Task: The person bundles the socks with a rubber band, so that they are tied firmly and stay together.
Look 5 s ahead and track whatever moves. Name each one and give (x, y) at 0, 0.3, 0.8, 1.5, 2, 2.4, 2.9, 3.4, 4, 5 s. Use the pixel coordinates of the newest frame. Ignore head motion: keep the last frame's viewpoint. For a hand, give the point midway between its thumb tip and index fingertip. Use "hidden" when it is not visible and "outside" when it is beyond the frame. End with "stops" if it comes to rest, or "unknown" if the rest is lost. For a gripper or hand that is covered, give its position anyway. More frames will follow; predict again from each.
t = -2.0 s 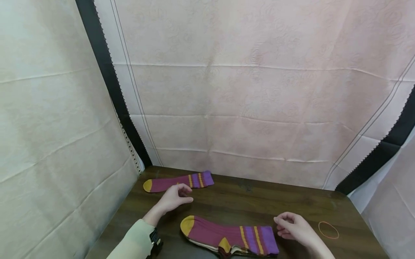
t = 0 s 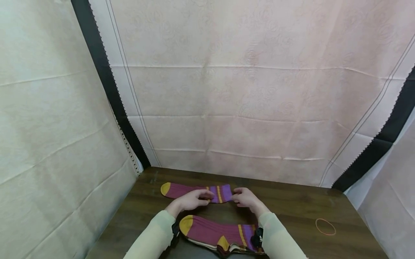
maroon sock with purple striped cuff: (196, 190) (196, 191) (197, 194) (197, 193) (200, 194) (208, 195) (225, 213) (228, 227) (228, 233) (228, 234)
left hand: (210, 199) (210, 200) (181, 182) (163, 188) (166, 185) (173, 181) (183, 195) (185, 208) (185, 220) (182, 204)
right hand: (231, 194) (228, 197) (229, 199) (229, 199) (231, 196) (243, 190) (266, 211) (273, 226) (271, 238) (262, 236)

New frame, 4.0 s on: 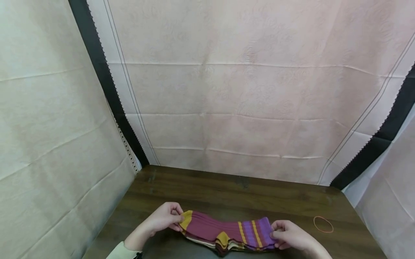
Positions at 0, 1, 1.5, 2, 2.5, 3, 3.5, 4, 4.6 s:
maroon sock with purple striped cuff: (226, 231) (226, 232) (226, 231) (226, 232) (226, 231) (218, 223) stops
stack of socks: (226, 242) (226, 239) (225, 239) (226, 240) (226, 239) (226, 232) (227, 231) (227, 229) (227, 226)
left hand: (183, 218) (181, 202) (180, 202) (182, 198) (199, 197) (250, 234) (248, 232) (245, 226) (245, 222)
right hand: (269, 236) (261, 234) (262, 225) (262, 230) (262, 224) (259, 207) (259, 207) (262, 207) (290, 212)

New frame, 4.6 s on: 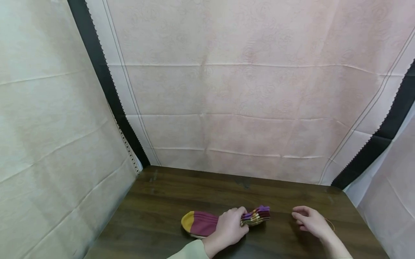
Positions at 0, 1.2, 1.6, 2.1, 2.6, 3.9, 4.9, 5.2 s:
orange rubber band: (328, 224) (305, 218) (285, 220) (280, 225) (267, 223) (254, 223) (245, 214) (244, 213)
left hand: (245, 222) (246, 221) (246, 221) (246, 220) (248, 226) (251, 224) (238, 200) (234, 199)
right hand: (291, 211) (305, 218) (288, 207) (273, 213) (261, 209) (249, 221) (247, 222) (244, 232)

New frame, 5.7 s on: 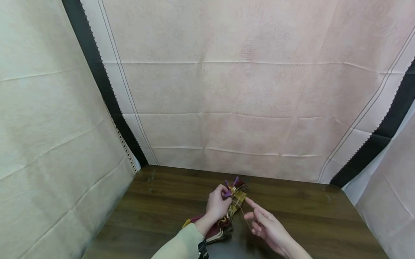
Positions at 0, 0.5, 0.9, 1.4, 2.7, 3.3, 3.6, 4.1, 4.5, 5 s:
maroon sock with purple striped cuff: (217, 219) (219, 219) (221, 219) (221, 222) (220, 222) (220, 222) (220, 223) (224, 226) (226, 226) (230, 230)
stack of socks: (223, 226) (224, 227) (226, 230) (224, 231) (224, 232) (224, 232) (223, 232) (224, 233) (226, 233) (228, 234)
orange rubber band: (244, 216) (247, 210) (263, 211) (265, 212) (263, 212) (266, 214) (265, 219) (262, 223) (255, 224) (254, 223)
left hand: (228, 196) (229, 198) (240, 208) (245, 213) (239, 214) (239, 214) (245, 222) (248, 233) (247, 229) (252, 219)
right hand: (248, 205) (255, 202) (262, 205) (266, 206) (269, 200) (266, 210) (259, 212) (254, 223) stops

